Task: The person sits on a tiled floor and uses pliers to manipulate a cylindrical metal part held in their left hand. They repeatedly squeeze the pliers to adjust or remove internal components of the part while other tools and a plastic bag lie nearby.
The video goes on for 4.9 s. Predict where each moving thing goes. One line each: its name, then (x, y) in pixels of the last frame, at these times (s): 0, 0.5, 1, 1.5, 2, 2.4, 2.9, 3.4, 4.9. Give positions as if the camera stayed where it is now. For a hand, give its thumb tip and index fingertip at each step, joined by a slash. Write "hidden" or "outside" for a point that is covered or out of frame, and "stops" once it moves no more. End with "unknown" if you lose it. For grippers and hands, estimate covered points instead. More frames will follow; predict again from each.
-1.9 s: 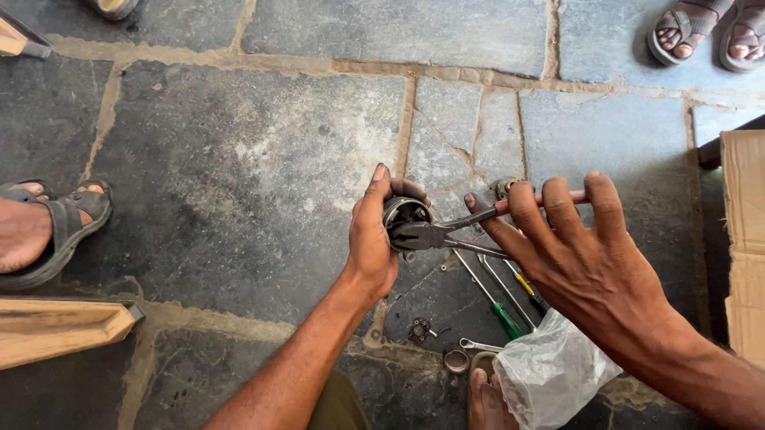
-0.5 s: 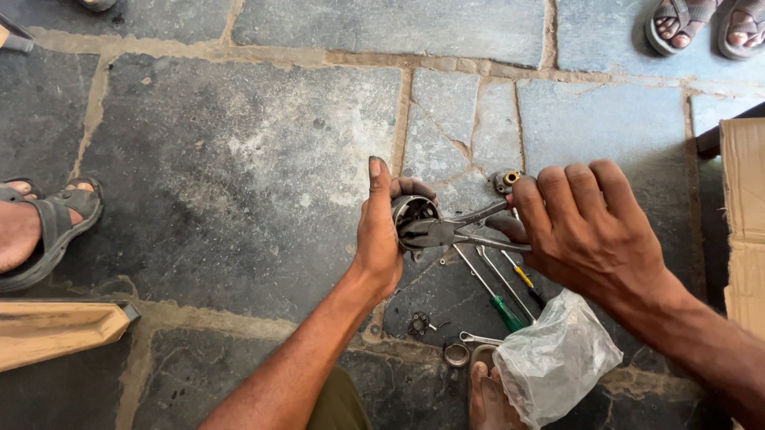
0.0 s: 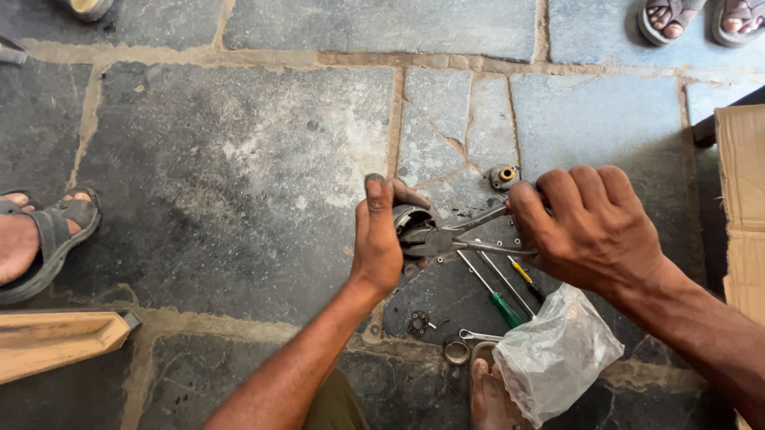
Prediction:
cylindrical metal housing: (412, 231) (412, 263) (412, 242) (409, 233) (411, 235) (411, 233) (410, 238) (412, 251) (401, 228)
steel pliers with red handle: (466, 234) (462, 254) (464, 248) (465, 248) (466, 250) (467, 248) (464, 250) (461, 255) (458, 249)
left hand: (373, 187)/(419, 210) (404, 191)/(427, 252) (377, 184)/(426, 221) (370, 181)/(418, 208) (373, 185)/(421, 208) (371, 185)/(420, 208) (373, 190)/(416, 214) (390, 188)/(425, 236) (376, 192)/(408, 205)
right hand: (514, 202)/(533, 188) (511, 225)/(518, 213) (508, 245)/(510, 194) (520, 242)/(518, 184) (546, 237)/(518, 194) (545, 240)/(522, 184) (530, 222)/(522, 206) (521, 227)/(517, 212) (524, 240)/(499, 205)

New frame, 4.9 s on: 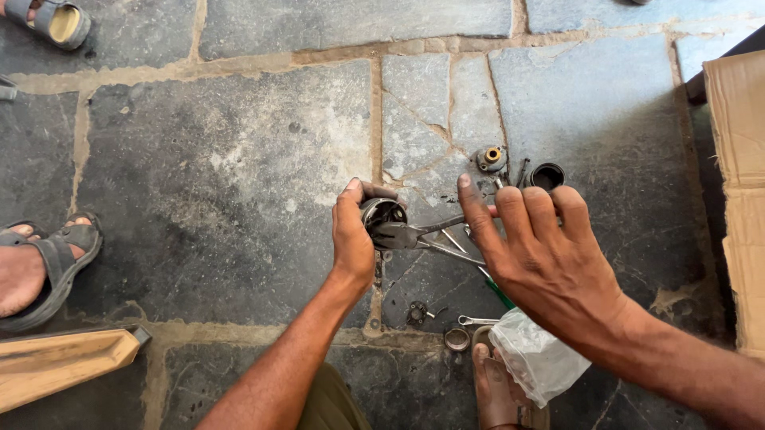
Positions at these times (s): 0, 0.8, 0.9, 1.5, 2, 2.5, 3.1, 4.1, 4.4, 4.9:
cylindrical metal housing: (384, 221) (390, 227) (390, 228) (397, 241) (404, 270) (385, 235) (387, 233) (404, 268) (394, 240) (385, 224)
steel pliers with red handle: (435, 236) (443, 229) (444, 231) (444, 238) (448, 252) (435, 240) (440, 242) (447, 254) (441, 242) (437, 238)
left hand: (354, 187)/(389, 197) (360, 191)/(392, 205) (360, 193)/(392, 206) (372, 193)/(399, 218) (412, 226)/(421, 252) (362, 199)/(393, 209) (366, 198)/(396, 211) (409, 227)/(423, 250) (381, 203)/(408, 222) (360, 195)/(389, 200)
right hand: (500, 221)/(471, 188) (476, 203)/(484, 163) (479, 196)/(492, 167) (498, 202)/(506, 203) (491, 213)/(492, 202) (488, 216)/(470, 183) (497, 210)/(494, 200) (495, 218)/(493, 210) (494, 223)/(474, 192) (498, 229)/(480, 192)

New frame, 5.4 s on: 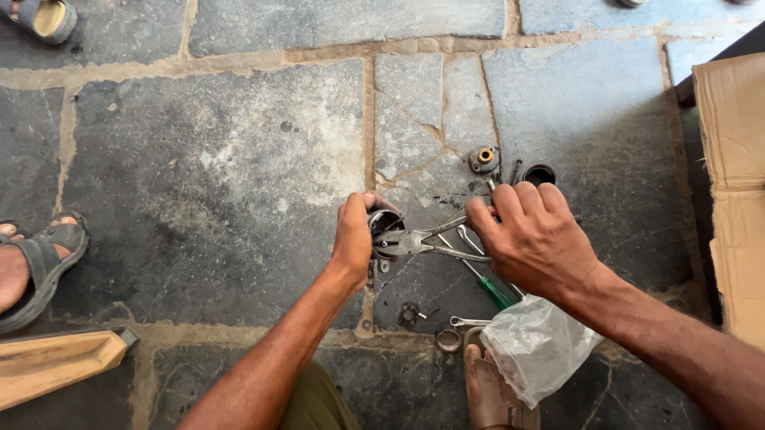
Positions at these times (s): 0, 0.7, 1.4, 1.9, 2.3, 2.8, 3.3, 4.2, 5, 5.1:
cylindrical metal housing: (385, 232) (392, 286) (380, 224) (380, 220) (378, 221) (380, 222) (387, 229) (391, 261) (388, 226) (387, 226)
steel pliers with red handle: (436, 240) (435, 268) (444, 233) (436, 233) (434, 232) (438, 232) (440, 237) (432, 259) (439, 243) (438, 244)
left hand: (367, 197)/(393, 214) (416, 245)/(422, 283) (360, 194)/(389, 201) (353, 197)/(383, 194) (351, 199)/(378, 195) (354, 201)/(381, 198) (365, 190)/(393, 209) (392, 221)/(409, 244) (364, 203)/(388, 203) (363, 204)/(387, 203)
right hand: (489, 215)/(486, 204) (475, 229)/(473, 217) (494, 227)/(484, 174) (495, 222)/(482, 174) (509, 218)/(477, 169) (484, 214)/(492, 185) (491, 206)/(488, 193) (497, 236)/(458, 205) (499, 237)/(472, 188) (491, 234)/(483, 200)

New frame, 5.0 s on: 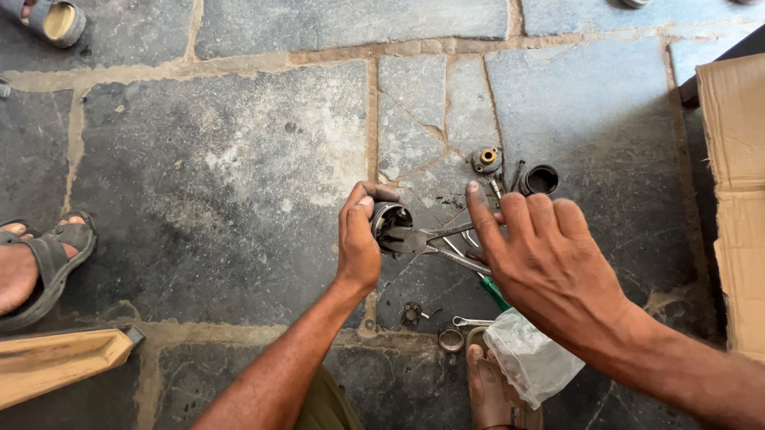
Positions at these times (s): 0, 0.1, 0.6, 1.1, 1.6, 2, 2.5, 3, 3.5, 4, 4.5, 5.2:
cylindrical metal housing: (391, 226) (390, 226) (392, 239) (396, 280) (392, 241) (382, 217) (385, 222) (390, 227) (390, 237) (394, 238) (398, 242) (386, 229)
steel pliers with red handle: (442, 242) (441, 244) (442, 246) (442, 270) (444, 244) (453, 233) (441, 241) (438, 253) (429, 289) (426, 294) (427, 302) (424, 261)
left hand: (367, 204)/(391, 203) (366, 204)/(390, 204) (373, 196)/(396, 218) (412, 228)/(415, 266) (384, 203)/(406, 224) (356, 195)/(381, 189) (361, 210)/(378, 195) (372, 203)/(392, 207) (353, 187)/(405, 220) (361, 194)/(408, 222) (376, 206)/(410, 232) (365, 187)/(390, 219)
right hand: (502, 237)/(475, 189) (494, 234)/(486, 200) (495, 221)/(489, 206) (490, 245)/(484, 229) (514, 233)/(475, 194) (500, 243)/(498, 182) (510, 240)/(482, 187) (464, 284)/(481, 251) (450, 311)/(459, 344) (441, 315)/(448, 346) (439, 327)/(441, 347) (447, 283)/(445, 267)

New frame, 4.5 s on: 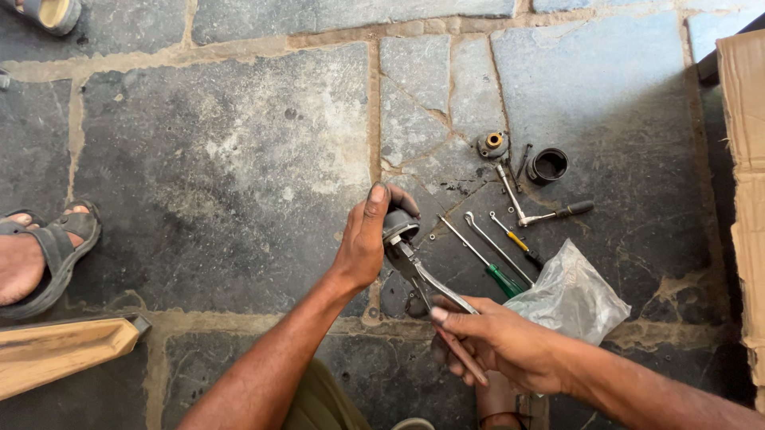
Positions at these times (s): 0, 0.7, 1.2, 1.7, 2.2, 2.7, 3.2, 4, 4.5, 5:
cylindrical metal housing: (399, 228) (387, 215) (358, 204) (357, 205) (358, 206) (374, 213) (363, 222) (349, 212) (358, 217) (367, 218)
steel pliers with red handle: (430, 289) (427, 248) (401, 257) (402, 256) (399, 254) (406, 261) (400, 255) (386, 266) (390, 270) (397, 271)
left hand: (376, 191)/(412, 218) (365, 172)/(392, 206) (303, 157)/(364, 185) (307, 159)/(367, 186) (317, 163)/(369, 190) (345, 174)/(381, 201) (335, 170)/(364, 208) (296, 161)/(359, 195) (313, 168)/(370, 200) (332, 174)/(377, 203)
right hand: (442, 314)/(444, 334) (451, 270)/(449, 254) (418, 293)/(410, 295) (407, 276)/(397, 284) (406, 281)/(416, 264) (410, 284)/(422, 275) (426, 285)/(425, 256) (398, 282)/(403, 304) (399, 281)/(404, 304) (408, 292)/(404, 306)

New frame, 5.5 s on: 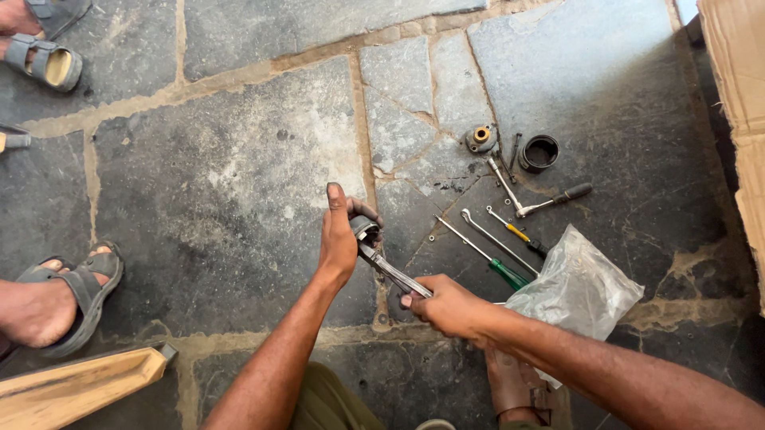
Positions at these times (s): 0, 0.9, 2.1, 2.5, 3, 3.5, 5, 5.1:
cylindrical metal housing: (365, 232) (359, 257) (359, 227) (364, 224) (357, 229) (368, 232) (372, 231) (367, 237)
steel pliers with red handle: (398, 277) (395, 261) (392, 276) (398, 271) (410, 274) (402, 279) (413, 237) (414, 242)
left hand: (329, 190)/(370, 220) (338, 191)/(363, 233) (317, 183)/(368, 210) (325, 181)/(372, 210) (312, 181)/(366, 211) (330, 187)/(378, 216) (371, 209)/(385, 224) (377, 214)/(380, 233)
right hand: (399, 300)/(408, 310) (425, 251)/(424, 237) (402, 292)/(408, 314) (402, 297)/(406, 302) (418, 293)/(429, 307) (409, 295)/(420, 313) (451, 240)/(444, 226) (449, 234)/(444, 223)

